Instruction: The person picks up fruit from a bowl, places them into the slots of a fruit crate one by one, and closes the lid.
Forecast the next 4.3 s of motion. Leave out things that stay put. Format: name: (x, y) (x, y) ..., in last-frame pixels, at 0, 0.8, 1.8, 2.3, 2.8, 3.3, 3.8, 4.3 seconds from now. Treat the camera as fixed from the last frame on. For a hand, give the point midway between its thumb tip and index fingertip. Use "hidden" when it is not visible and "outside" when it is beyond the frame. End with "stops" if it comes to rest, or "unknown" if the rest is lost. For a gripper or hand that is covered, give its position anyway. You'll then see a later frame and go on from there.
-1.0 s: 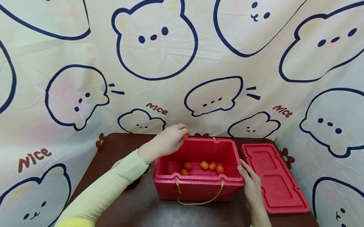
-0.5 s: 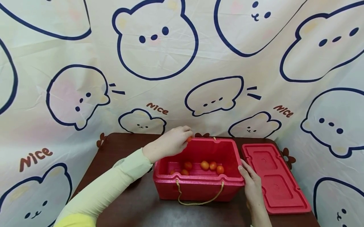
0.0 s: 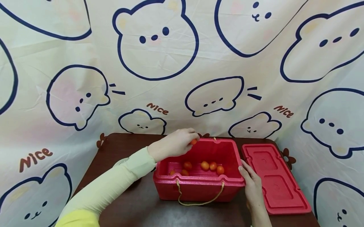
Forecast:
small orange-red tomato: (194, 141) (197, 143) (212, 175) stops
left hand: (193, 144) (196, 147) (194, 150) (194, 151) (171, 144) (130, 154) (126, 171) (125, 173)

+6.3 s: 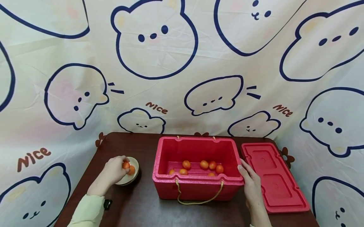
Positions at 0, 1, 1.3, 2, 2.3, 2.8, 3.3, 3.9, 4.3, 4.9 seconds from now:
small orange-red tomato: (125, 165) (130, 154) (132, 152) (142, 146) (145, 143) (152, 140) (157, 138) (163, 138) (167, 138) (174, 140)
left hand: (125, 166) (131, 155) (134, 152) (143, 147) (147, 143) (154, 140) (159, 140) (166, 140) (169, 141) (176, 142)

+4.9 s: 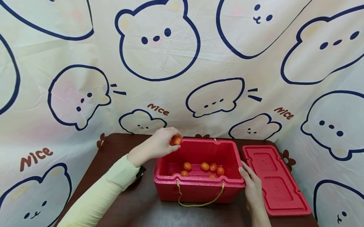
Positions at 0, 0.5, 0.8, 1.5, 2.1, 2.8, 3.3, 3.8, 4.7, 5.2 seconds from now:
small orange-red tomato: (177, 141) (182, 143) (185, 143) (188, 146) (201, 175) stops
left hand: (177, 143) (182, 146) (185, 146) (188, 150) (189, 152) (163, 136) (130, 151) (129, 161) (126, 177) (128, 172)

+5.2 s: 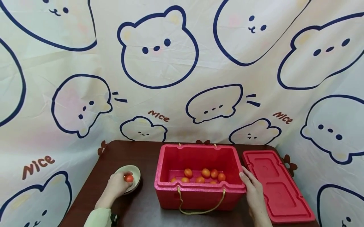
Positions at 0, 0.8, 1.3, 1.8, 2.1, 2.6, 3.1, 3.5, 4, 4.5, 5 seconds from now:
small orange-red tomato: (129, 178) (138, 158) (148, 149) (161, 146) (166, 146) (173, 148) (180, 150) (183, 152) (184, 156) (197, 174) (197, 174)
left hand: (128, 179) (137, 158) (148, 150) (161, 147) (166, 148) (173, 149) (180, 152) (183, 155) (183, 158) (183, 158) (178, 152)

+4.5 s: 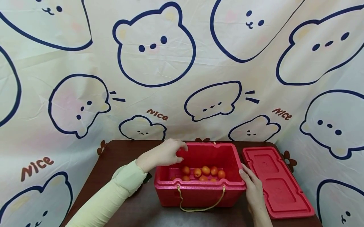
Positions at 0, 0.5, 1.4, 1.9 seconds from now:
left hand: (182, 156) (177, 151) (168, 155) (195, 169)
right hand: (237, 165) (237, 165) (245, 168) (260, 173)

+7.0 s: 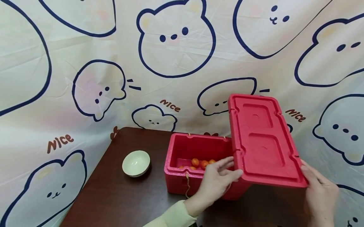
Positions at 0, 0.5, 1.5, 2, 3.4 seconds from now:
red foam crate lid: (263, 137) (225, 128) (215, 118) (221, 126) (214, 125)
left hand: (234, 163) (192, 152) (173, 151) (170, 150) (160, 141)
right hand: (301, 161) (253, 152) (235, 127) (247, 120) (256, 137)

